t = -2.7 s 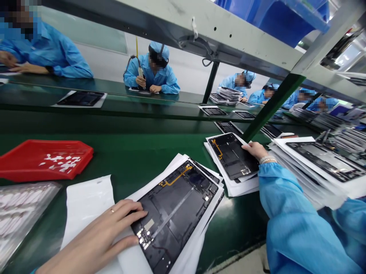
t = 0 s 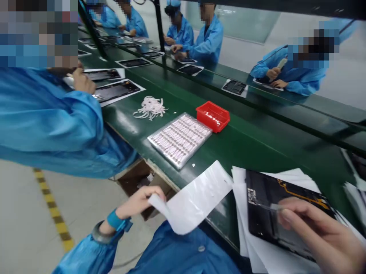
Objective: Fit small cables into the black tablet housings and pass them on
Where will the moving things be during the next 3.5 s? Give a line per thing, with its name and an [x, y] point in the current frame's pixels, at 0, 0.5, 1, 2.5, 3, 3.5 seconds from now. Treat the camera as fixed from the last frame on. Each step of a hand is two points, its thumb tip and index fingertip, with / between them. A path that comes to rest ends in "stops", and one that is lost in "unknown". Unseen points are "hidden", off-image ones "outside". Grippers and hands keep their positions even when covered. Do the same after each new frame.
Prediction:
long white backing sheet: [194, 199] [154, 192] hidden hidden hidden hidden
small grey tape piece: [276, 207] hidden hidden [260, 206] [260, 206] [264, 207]
left hand: [166, 197]/[163, 201] [143, 188]/[143, 188] [150, 173]/[145, 168] [251, 209]/[253, 209] [252, 206]/[259, 206] [257, 213]/[260, 208]

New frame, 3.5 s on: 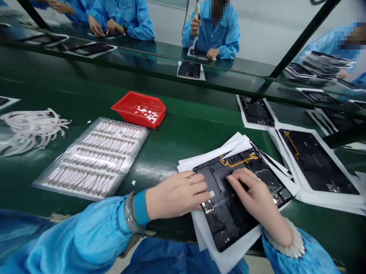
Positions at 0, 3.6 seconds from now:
left hand: [206, 206]/[208, 197] outside
right hand: [232, 177]/[230, 184] outside

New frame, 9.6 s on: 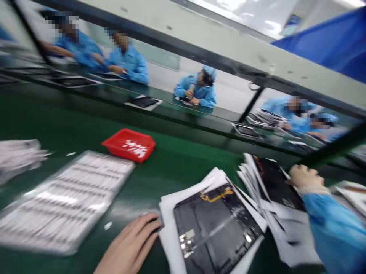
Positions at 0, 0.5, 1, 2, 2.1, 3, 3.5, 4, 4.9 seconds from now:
small thin cable: hidden hidden [73, 196] [72, 206] [72, 206] [152, 206] [196, 240] [193, 259] hidden
left hand: [155, 240]/[160, 228] [31, 229]/[47, 223] [68, 201]/[68, 206] [60, 219]/[72, 208] [61, 218]/[75, 207] [59, 209]/[72, 206] [190, 259]/[189, 238] [208, 267]/[193, 273] [201, 271]/[201, 262]

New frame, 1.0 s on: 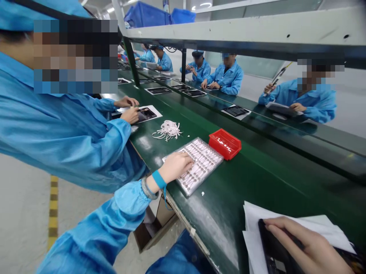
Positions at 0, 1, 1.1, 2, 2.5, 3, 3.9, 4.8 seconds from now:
black tablet housing on white sheet: [300, 253] [300, 253] [300, 253] [300, 253] [300, 253] [300, 253] outside outside
small thin cable: [193, 161] [201, 168] [201, 167] [250, 202] outside outside hidden hidden
left hand: [192, 163]/[189, 165] [198, 172]/[200, 169] [198, 172]/[202, 169] [192, 165]/[195, 167] outside/[293, 266] outside outside unknown
right hand: [263, 227]/[259, 225] [201, 168]/[200, 171] [202, 168]/[201, 171] [256, 203]/[255, 209] outside outside outside outside

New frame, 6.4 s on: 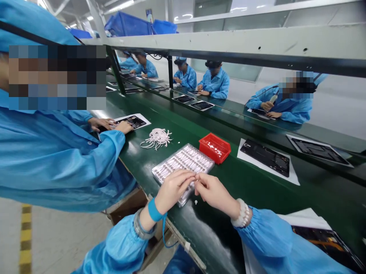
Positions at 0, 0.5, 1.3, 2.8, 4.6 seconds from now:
black tablet housing on white sheet: [323, 247] [323, 247] [323, 247] [309, 266] [286, 164]
small thin cable: [196, 177] [200, 187] outside hidden hidden
left hand: [191, 177]/[195, 177] [182, 170]/[189, 164] outside outside [187, 174]/[184, 178]
right hand: [196, 185]/[196, 191] [207, 193]/[201, 192] outside outside [286, 169]/[286, 167]

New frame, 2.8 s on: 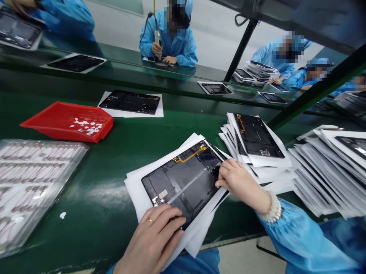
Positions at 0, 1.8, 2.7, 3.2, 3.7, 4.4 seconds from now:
black tablet housing on white sheet: [184, 183] [165, 108] stops
small thin cable: hidden hidden outside outside [72, 215] [168, 209]
left hand: [178, 229]/[185, 222] outside outside outside [57, 226]/[80, 224] [157, 233]/[167, 216]
right hand: [215, 182]/[221, 182] [161, 113]/[162, 111] outside outside [71, 215]/[81, 214] [226, 185]/[228, 192]

